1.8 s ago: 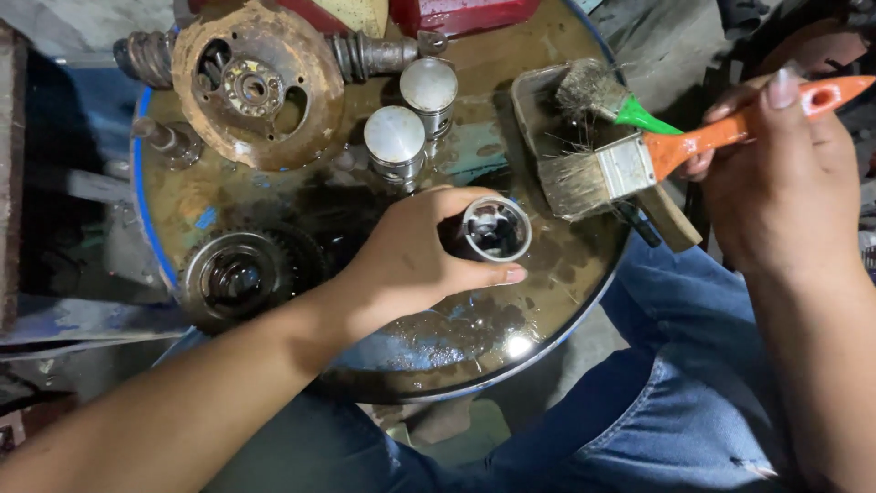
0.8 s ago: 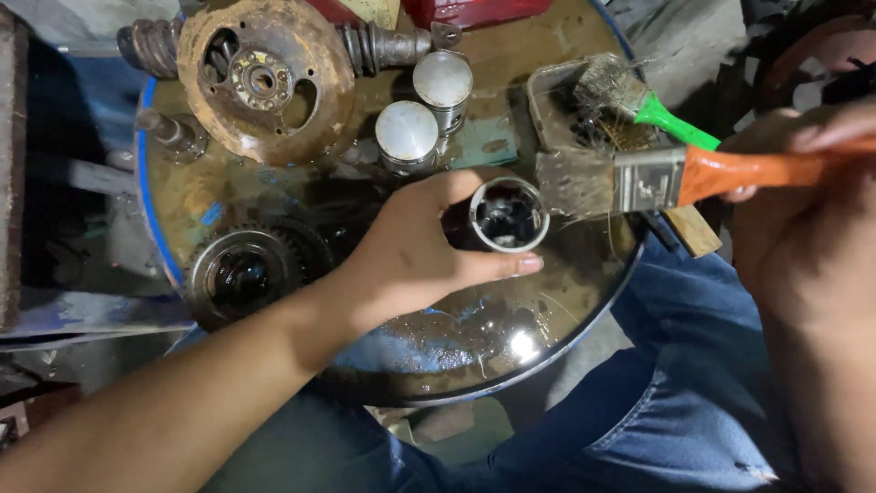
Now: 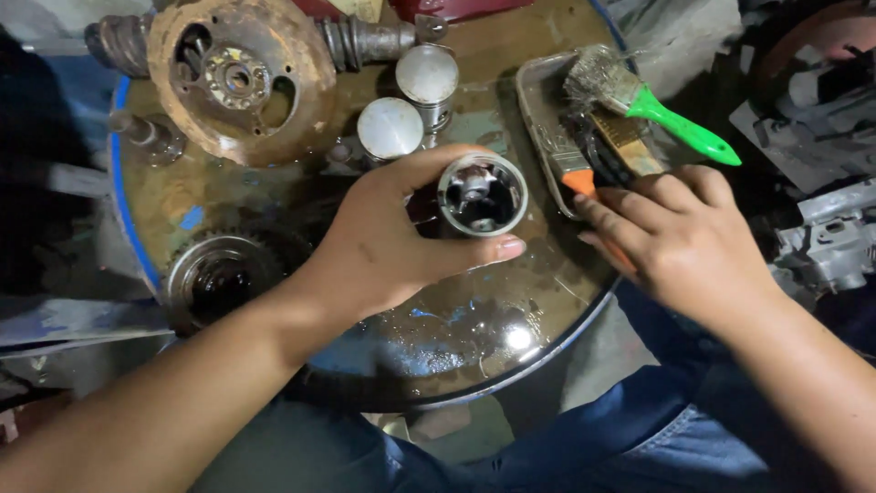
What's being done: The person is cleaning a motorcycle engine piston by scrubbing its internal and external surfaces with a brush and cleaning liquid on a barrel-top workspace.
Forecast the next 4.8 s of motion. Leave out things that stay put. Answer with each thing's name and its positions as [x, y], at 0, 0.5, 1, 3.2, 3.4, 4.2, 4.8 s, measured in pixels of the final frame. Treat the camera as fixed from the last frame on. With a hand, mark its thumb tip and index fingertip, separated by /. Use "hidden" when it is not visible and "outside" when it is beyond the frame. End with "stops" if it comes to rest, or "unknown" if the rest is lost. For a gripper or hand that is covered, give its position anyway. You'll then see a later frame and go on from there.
hollow silver engine piston: [480, 199] [486, 204] [483, 204] [508, 229] [509, 231] [486, 210] [479, 212]
orange-handled paintbrush: [582, 185] [579, 189] [579, 181] [698, 212] [689, 205] [641, 175] [583, 206]
left hand: [518, 253]/[508, 187] [525, 256]/[511, 186] [524, 253]/[510, 196] [533, 275]/[521, 197] [535, 279]/[521, 213] [526, 238]/[522, 199] [482, 239]/[509, 169]
right hand: [581, 231]/[580, 197] [572, 237]/[574, 206] [576, 231]/[575, 194] [856, 179]/outside [796, 166]/[786, 195] [699, 177]/[680, 172] [585, 261]/[590, 221]

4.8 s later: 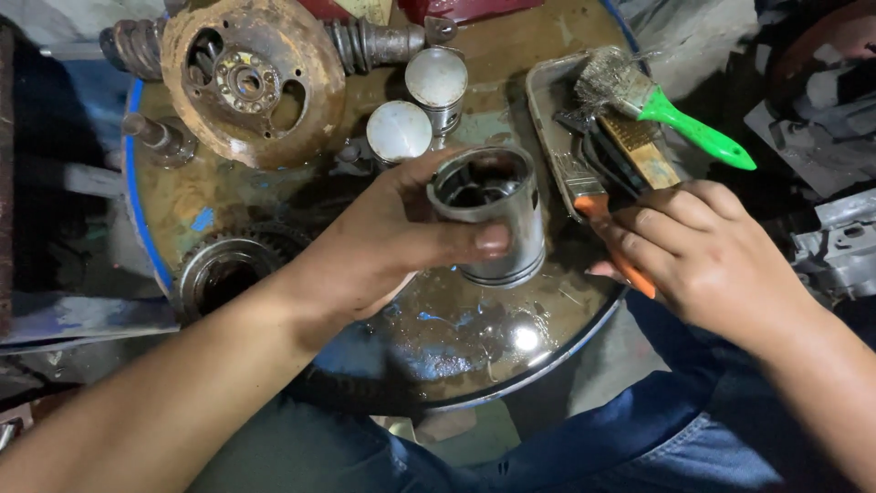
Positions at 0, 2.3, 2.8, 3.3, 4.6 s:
hollow silver engine piston: [490, 216] [503, 224] [506, 222] [509, 218] [507, 213]
orange-handled paintbrush: [594, 210] hidden hidden [722, 236] [688, 230]
left hand: [494, 244]/[521, 172] [532, 278]/[525, 195] [533, 275]/[522, 188] [536, 271]/[519, 174] [538, 270]/[518, 169]

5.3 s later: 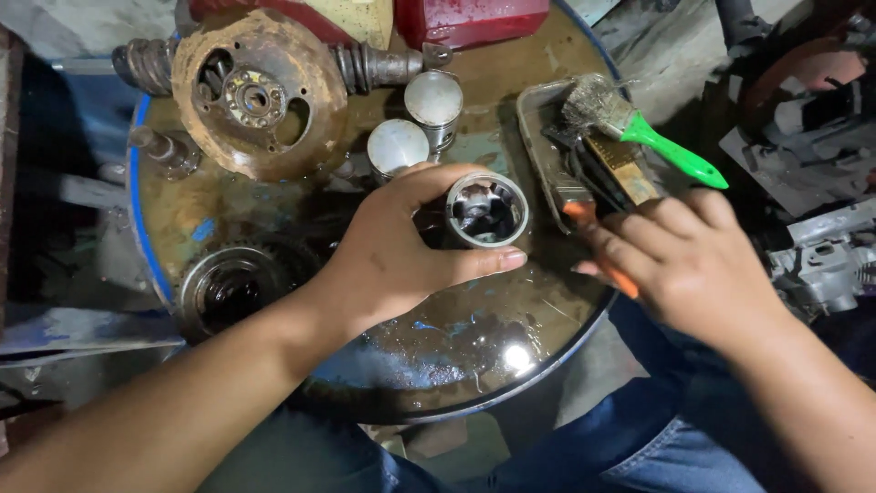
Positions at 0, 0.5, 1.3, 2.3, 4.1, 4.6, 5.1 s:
hollow silver engine piston: [485, 212] [489, 221] [492, 226] [501, 237] [499, 241] [501, 239] [493, 220]
orange-handled paintbrush: [582, 216] [575, 220] [664, 158] [723, 199] hidden hidden [710, 158]
left hand: [519, 262]/[508, 201] [521, 270]/[510, 215] [532, 271]/[522, 242] [535, 285]/[508, 237] [534, 290]/[528, 253] [536, 289]/[525, 250] [520, 272]/[509, 184]
right hand: [584, 270]/[582, 228] [568, 268]/[574, 235] [751, 133]/[694, 152] outside unknown

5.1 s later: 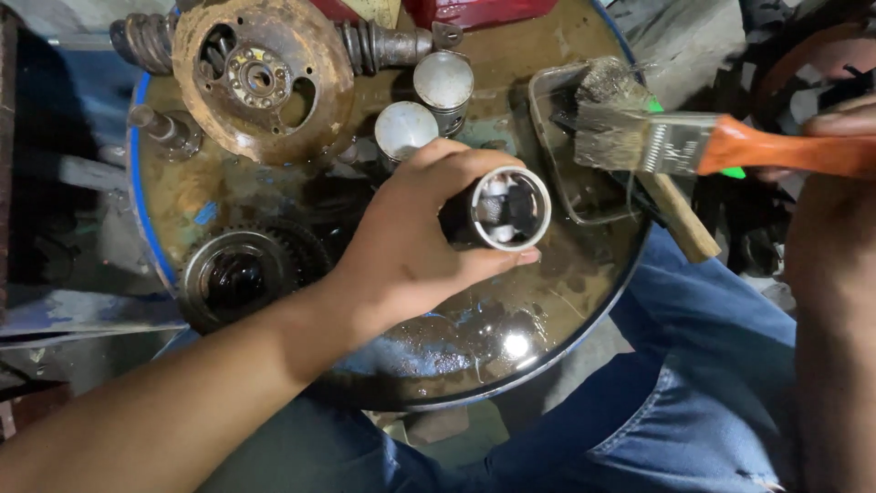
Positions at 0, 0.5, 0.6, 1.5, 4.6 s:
orange-handled paintbrush: [728, 147] [596, 205] [591, 208] [596, 207] [704, 178]
left hand: [530, 263]/[521, 171] [529, 259]/[518, 175] [528, 259]/[519, 176] [528, 268]/[524, 192] [532, 272]/[525, 195]
right hand: [856, 128]/[821, 133] [593, 251]/[615, 228] [584, 257]/[617, 246] [596, 257]/[596, 220] [845, 193]/[762, 173]

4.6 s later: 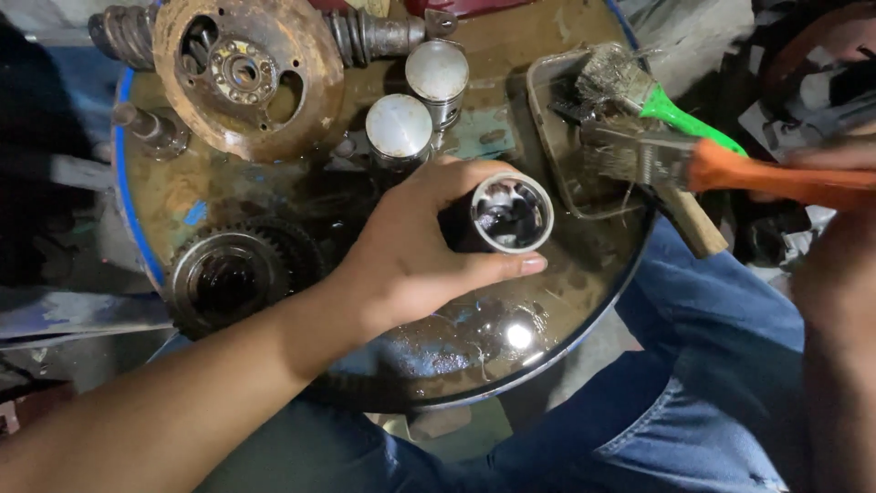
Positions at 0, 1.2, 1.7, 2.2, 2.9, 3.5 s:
hollow silver engine piston: [505, 214] [508, 212] [504, 214] [507, 218] [509, 227] [514, 233]
orange-handled paintbrush: [717, 167] [598, 201] [684, 142] [723, 105] [694, 214] [714, 226]
left hand: [536, 268]/[528, 187] [542, 270]/[529, 196] [539, 265]/[527, 194] [545, 271]/[537, 212] [540, 279]/[529, 187] [543, 288]/[532, 212]
right hand: [870, 182]/[778, 161] [590, 248]/[622, 233] [789, 79]/[716, 123] [814, 70]/[768, 116] outside/[844, 161] outside

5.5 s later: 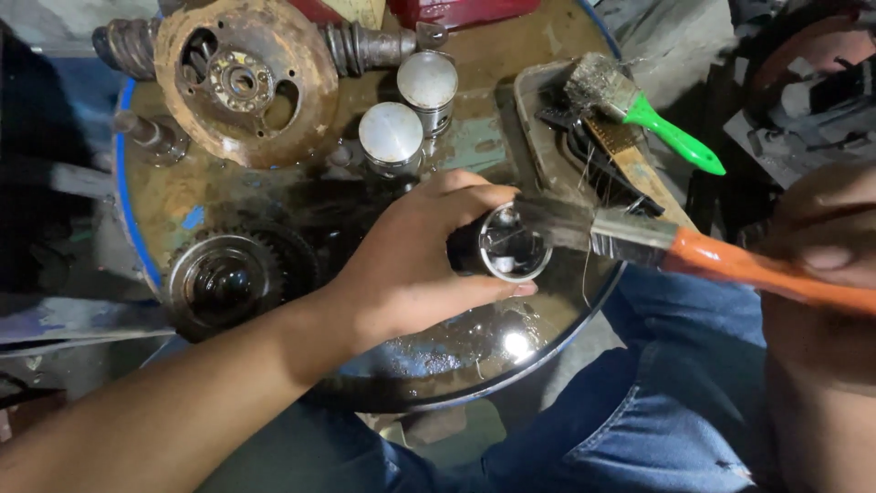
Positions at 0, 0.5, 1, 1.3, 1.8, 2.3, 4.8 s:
hollow silver engine piston: [506, 244] [488, 194] [495, 202] [497, 205] [496, 207] [490, 200] [513, 236]
orange-handled paintbrush: [695, 255] [646, 191] [581, 201] [577, 202] [582, 203] [609, 189] [708, 255]
left hand: [528, 288]/[526, 209] [523, 244]/[509, 175] [530, 258]/[512, 176] [531, 262]/[517, 176] [533, 259]/[520, 189] [530, 254]/[511, 176] [543, 295]/[532, 230]
right hand: [837, 265]/[803, 262] [671, 229]/[649, 189] [572, 255]/[597, 234] [572, 248]/[591, 237] [569, 251]/[591, 234] [597, 254]/[614, 220] [823, 278]/outside

